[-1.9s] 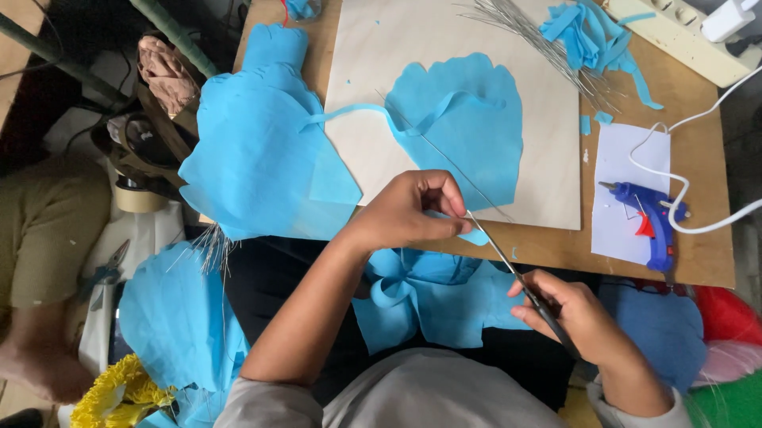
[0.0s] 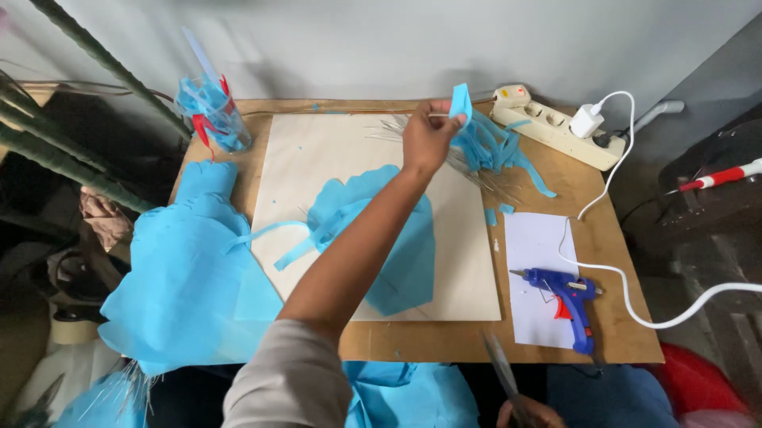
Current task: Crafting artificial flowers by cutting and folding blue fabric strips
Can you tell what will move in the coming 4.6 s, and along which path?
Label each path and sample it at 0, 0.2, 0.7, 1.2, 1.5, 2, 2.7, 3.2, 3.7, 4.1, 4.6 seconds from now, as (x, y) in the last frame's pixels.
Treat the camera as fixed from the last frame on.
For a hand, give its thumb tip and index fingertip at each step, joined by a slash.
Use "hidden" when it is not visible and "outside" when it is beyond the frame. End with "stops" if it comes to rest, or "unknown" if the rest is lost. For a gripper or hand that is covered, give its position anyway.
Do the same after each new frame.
black-handled scissors: (508, 383) (512, 360) (403, 374) (408, 388) (449, 361) (406, 381) (378, 392) (362, 401) (365, 388) (369, 387) (373, 386)
blue fabric strip: (461, 105) (462, 285) (316, 391) (354, 409) (363, 384) (356, 406) (331, 398) (281, 358) (322, 353) stops
left hand: (463, 122)/(453, 115) (443, 284)/(434, 287) (316, 388)/(309, 388) outside (303, 398)/(301, 419) outside/(352, 383) (285, 392)/(282, 337) (271, 336)/(270, 331) (322, 351)/(320, 352) (326, 348)/(323, 350) (327, 350)/(327, 349)
right hand: (522, 395)/(502, 414) (476, 391)/(486, 352) (369, 407)/(380, 369) (373, 417)/(382, 380) (426, 377)/(439, 345) (385, 413)/(389, 374) outside/(361, 393) outside/(346, 395) (351, 427)/(352, 395) (355, 422)/(356, 392) (361, 423)/(360, 397)

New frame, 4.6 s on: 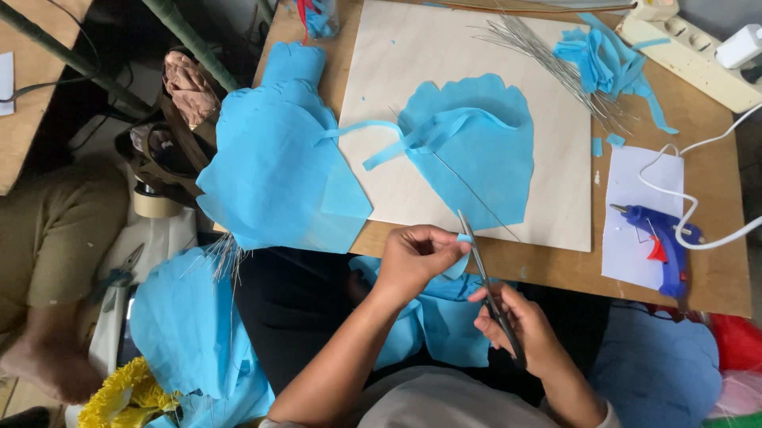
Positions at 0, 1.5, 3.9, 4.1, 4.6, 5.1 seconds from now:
black-handled scissors: (489, 292) (523, 309) (571, 359) (569, 366) (462, 322) (455, 312)
blue fabric strip: hidden hidden (557, 299) (457, 310) (425, 282) (426, 272)
left hand: (463, 249)/(462, 248) (458, 245)/(454, 231) (481, 407)/(499, 405) (453, 345)/(450, 342) (421, 283)/(421, 278) (422, 274)/(424, 274)
right hand: (475, 323)/(474, 301) (517, 341)/(513, 317) (589, 398)/(560, 386) (579, 406)/(546, 381) (443, 354)/(444, 322) (436, 342)/(438, 316)

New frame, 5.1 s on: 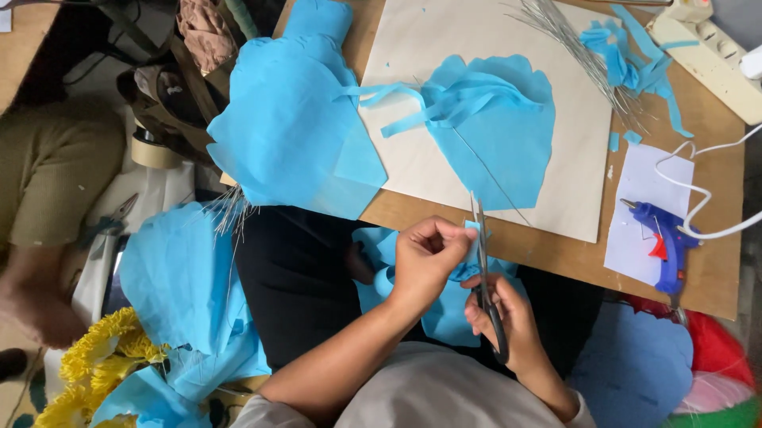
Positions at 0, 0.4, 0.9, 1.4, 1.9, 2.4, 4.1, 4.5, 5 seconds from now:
black-handled scissors: (486, 283) (486, 283) (489, 284) (498, 289) (511, 293) (531, 301) (537, 325) (572, 226) (570, 221)
thin blue fabric strip: hidden hidden hidden hidden hidden hidden (656, 112) (440, 274) (484, 294)
left hand: (465, 240)/(468, 240) (469, 237)/(466, 236) (468, 237)/(466, 236) (465, 238)/(469, 233) (466, 226)/(465, 213) (472, 213)/(471, 190) (655, 112)/(651, 104) (436, 281)/(430, 273) (481, 303)/(463, 289)
right hand: (465, 310)/(466, 285) (465, 308)/(465, 286) (471, 312)/(471, 292) (484, 317)/(484, 297) (500, 326)/(501, 305) (522, 330)/(522, 309) (567, 331)/(534, 325) (572, 243)/(606, 245) (471, 312)/(478, 273)

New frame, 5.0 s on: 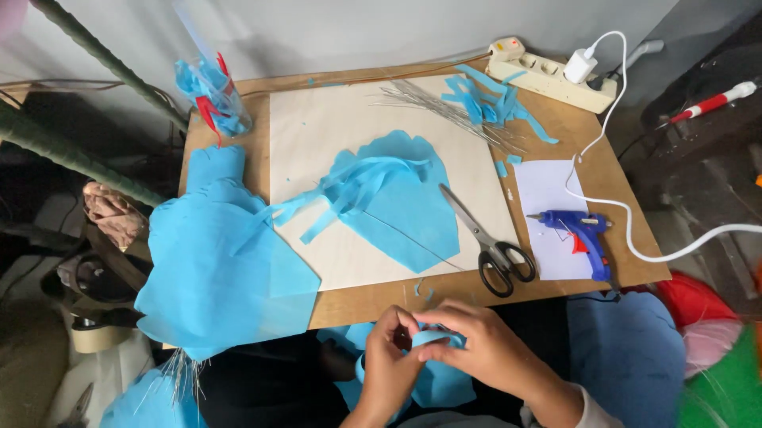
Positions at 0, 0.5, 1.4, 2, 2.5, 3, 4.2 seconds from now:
thin blue fabric strip: (431, 338) (442, 319) (415, 272) (411, 285) (419, 286) stops
long blue fabric strip: hidden hidden hidden hidden (481, 94) (368, 282) (452, 308)
left hand: (437, 345)/(416, 339) (374, 340)/(375, 366) (297, 288)/(317, 279) (403, 315)/(392, 286) (341, 327)/(338, 315) (385, 333)/(365, 293) (420, 365)/(414, 329)
right hand: (424, 359)/(416, 322) (489, 309)/(473, 296) (521, 265)/(519, 257) (438, 295)/(432, 279) (487, 100)/(488, 103) (384, 326)/(403, 316) (468, 261)/(462, 251)

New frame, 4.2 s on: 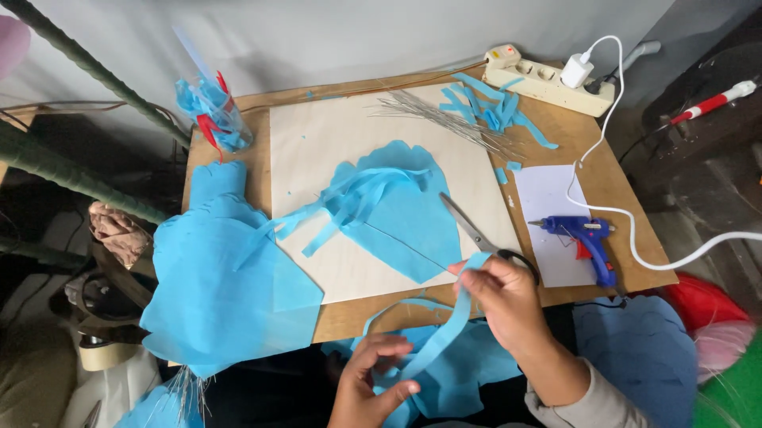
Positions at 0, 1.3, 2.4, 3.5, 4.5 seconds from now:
black-handled scissors: (482, 241) (482, 241) (482, 241) (485, 258) (459, 355)
long blue fabric strip: (450, 327) (367, 389) (360, 369) (380, 326) (428, 305)
left hand: (420, 388)/(412, 350) (363, 393)/(367, 393) (352, 373)/(349, 371) (372, 318)/(378, 317) (425, 297)/(425, 298)
right hand: (464, 279)/(458, 269) (501, 118)/(505, 120) (548, 151)/(538, 149) (501, 298)/(501, 251) (450, 385)/(445, 347)

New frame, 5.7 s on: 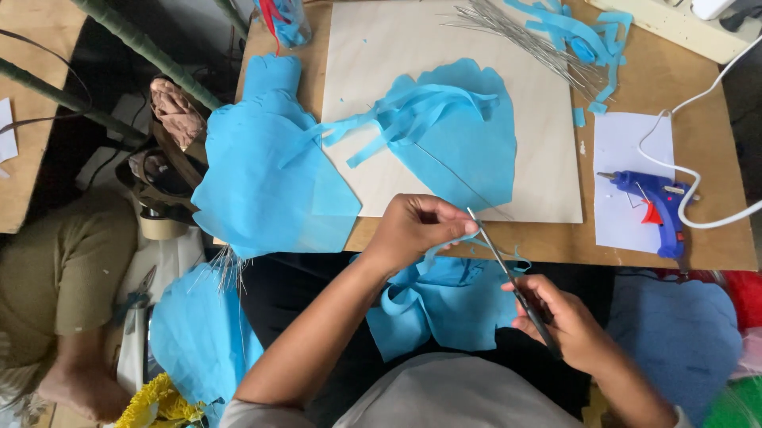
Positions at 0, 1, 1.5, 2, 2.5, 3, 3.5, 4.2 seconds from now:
black-handled scissors: (517, 291) (538, 308) (537, 308) (569, 313) (576, 212) (560, 193) (550, 190) (555, 196)
long blue fabric strip: (462, 238) (468, 258) (468, 261) (425, 189) (386, 125) (386, 125) (386, 125) hidden
wide blue fabric sheet: (458, 311) (458, 311) (458, 311) (458, 311) (469, 311) (455, 259) (437, 240) (406, 222)
left hand: (471, 229)/(468, 226) (465, 263)/(476, 220) (464, 266)/(477, 223) unknown
right hand: (511, 325)/(505, 290) (542, 347)/(529, 313) (544, 346)/(533, 316) (574, 344)/(559, 317) (582, 249)/(592, 223) (563, 224)/(574, 198) (538, 227)/(534, 203) (477, 313)/(502, 323)

